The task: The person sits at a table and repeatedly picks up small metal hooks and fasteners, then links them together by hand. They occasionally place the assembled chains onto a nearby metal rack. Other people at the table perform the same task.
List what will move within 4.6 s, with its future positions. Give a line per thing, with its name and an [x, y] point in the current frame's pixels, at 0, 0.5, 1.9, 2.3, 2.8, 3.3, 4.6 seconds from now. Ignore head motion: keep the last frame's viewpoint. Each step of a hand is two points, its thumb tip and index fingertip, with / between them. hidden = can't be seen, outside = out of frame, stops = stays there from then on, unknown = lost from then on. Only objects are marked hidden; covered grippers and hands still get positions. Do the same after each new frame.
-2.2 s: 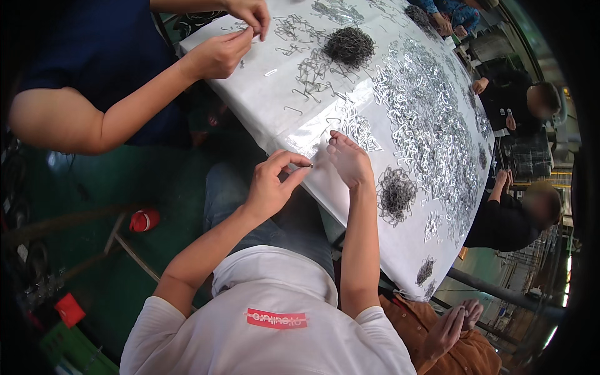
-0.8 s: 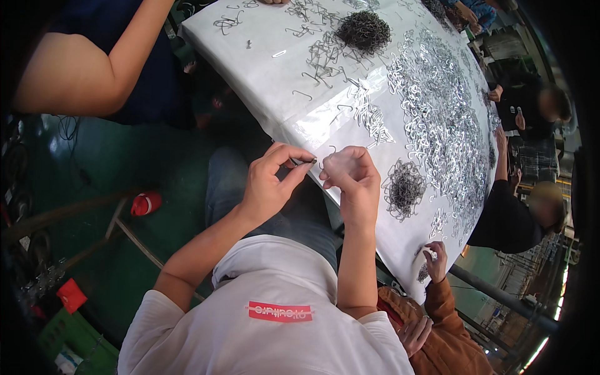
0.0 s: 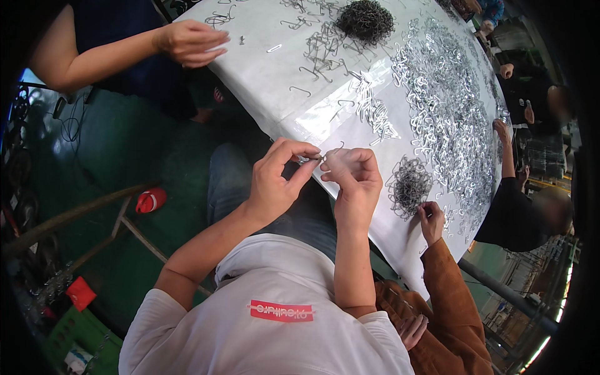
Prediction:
chain of linked metal hooks and fasteners: [312, 159] [313, 160] [313, 162] [310, 152] [268, 147] [202, 135] [15, 220]
left hand: [310, 163]/[313, 150] [311, 161]/[314, 150] [319, 146]/[323, 136] [303, 156]/[307, 145] [262, 157]/[266, 147] [202, 142]/[198, 129] [132, 232]/[120, 236]
right hand: [333, 157]/[345, 157] [332, 162]/[347, 164] [317, 166]/[328, 169] [314, 156]/[323, 148] [350, 71]/[354, 74] [253, 92]/[252, 90] unknown

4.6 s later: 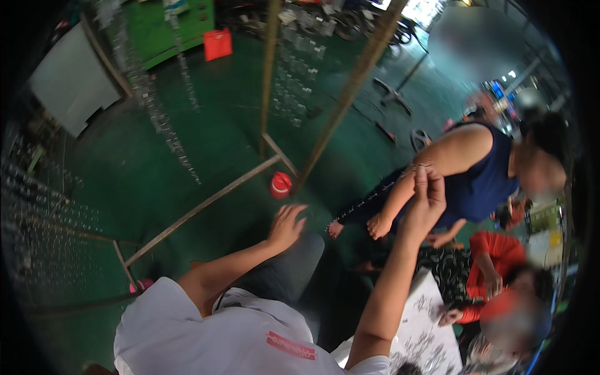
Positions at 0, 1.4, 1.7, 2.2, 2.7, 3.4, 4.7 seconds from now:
chain of linked metal hooks and fasteners: [412, 170] outside outside hidden hidden hidden hidden
left hand: [302, 221]/[304, 208] [253, 269]/[246, 268] [252, 270]/[245, 269] [252, 272]/[245, 270] [252, 271]/[245, 270] [253, 272]/[247, 270] [245, 266]/[242, 264]
right hand: [420, 168]/[419, 168] outside unknown

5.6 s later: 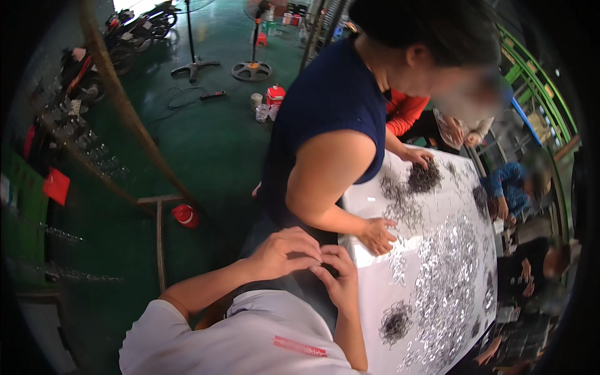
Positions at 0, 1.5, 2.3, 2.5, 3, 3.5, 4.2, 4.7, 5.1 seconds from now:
chain of linked metal hooks and fasteners: [319, 262] [356, 280] [363, 269] [364, 271] [364, 266] [358, 266] [355, 280] [358, 285] [363, 292]
dark wire hook: hidden hidden hidden hidden hidden hidden [383, 260] [362, 286] [366, 299]
silver metal fastener: hidden [398, 241] [369, 264] [371, 266] [369, 263] hidden hidden hidden hidden
left hand: [313, 264]/[317, 258] [393, 241]/[395, 238] [370, 261]/[372, 259] [370, 264]/[372, 262] [366, 265]/[369, 261] [354, 269]/[359, 265] [351, 282]/[357, 279] [352, 285]/[361, 280] [370, 277]/[376, 273]
right hand: [314, 268]/[316, 260] [349, 286]/[353, 285] [358, 277]/[363, 277] [359, 275]/[363, 275] [354, 274]/[359, 274] [382, 231]/[384, 233] [382, 264]/[378, 264] [363, 288]/[363, 288] [363, 298]/[366, 297]

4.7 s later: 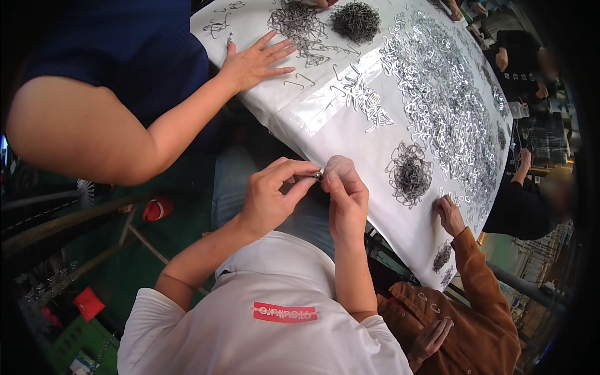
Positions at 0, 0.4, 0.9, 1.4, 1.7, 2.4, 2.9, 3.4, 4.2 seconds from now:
chain of linked metal hooks and fasteners: [317, 175] [330, 180] [341, 189] [328, 171] [324, 159] [308, 166] [322, 171] [331, 178] [335, 176]
dark wire hook: [323, 172] [343, 187] hidden hidden hidden hidden hidden hidden hidden
silver metal fastener: hidden hidden [367, 126] [335, 159] [326, 154] hidden hidden hidden hidden
left hand: [309, 179]/[315, 166] [333, 146]/[337, 136] [364, 134]/[365, 126] [332, 160]/[332, 153] [317, 160]/[319, 151] [304, 172]/[305, 164] [318, 175]/[321, 166] [324, 177]/[330, 163] [350, 117]/[352, 110]
right hand: [326, 175]/[327, 175] [336, 187]/[340, 185] [343, 192]/[345, 191] [325, 176]/[328, 176] [327, 162]/[330, 157] [359, 63]/[359, 61] [350, 162]/[361, 152] [347, 177]/[366, 177] [343, 181]/[358, 180]

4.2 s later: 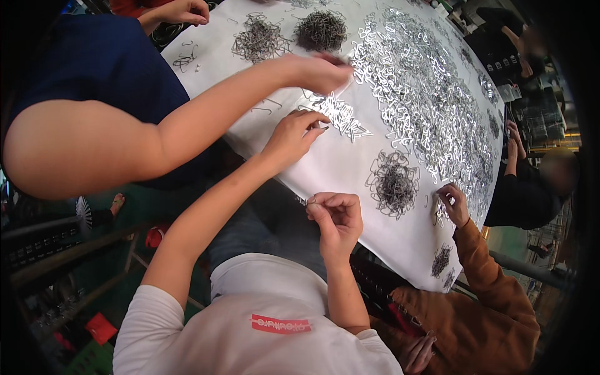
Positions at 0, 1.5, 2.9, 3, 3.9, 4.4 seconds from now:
chain of linked metal hooks and fasteners: [304, 201] [279, 190] [299, 185] [303, 184] [291, 200] [280, 193]
dark wire hook: hidden [320, 69] [315, 185] [313, 186] hidden hidden
left hand: [321, 135]/[323, 127] [275, 195]/[276, 186] [297, 190]/[295, 169] [300, 189]/[296, 169] [317, 93]/[318, 89] [275, 188]/[276, 181]
right hand: [313, 205]/[328, 203] [320, 66]/[328, 65] [314, 188]/[317, 185] [316, 186]/[319, 183] [294, 209]/[298, 207] [277, 200]/[282, 196]

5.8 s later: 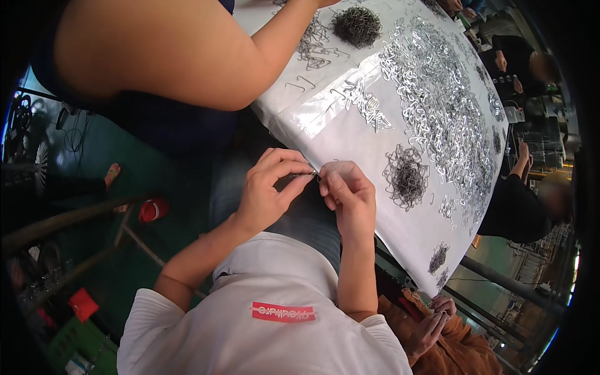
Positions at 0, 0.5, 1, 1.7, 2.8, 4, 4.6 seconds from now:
chain of linked metal hooks and fasteners: [313, 173] [321, 178] [327, 180] [321, 165] [311, 167] [317, 176] [320, 175]
dark wire hook: hidden hidden hidden hidden [320, 114] [338, 141] [338, 141]
silver metal fastener: hidden hidden [349, 83] [326, 154] hidden hidden hidden
left hand: [306, 178]/[307, 171] [309, 173]/[313, 165] [351, 83]/[349, 79] [320, 157]/[322, 152] [307, 171]/[311, 164] [310, 181]/[314, 171] [324, 126]/[327, 118]
right hand: [329, 173]/[326, 170] [330, 179]/[332, 178] [334, 184]/[337, 183] [318, 170]/[322, 168] [322, 120]/[325, 117] [336, 176]/[346, 165] [335, 186]/[354, 187]

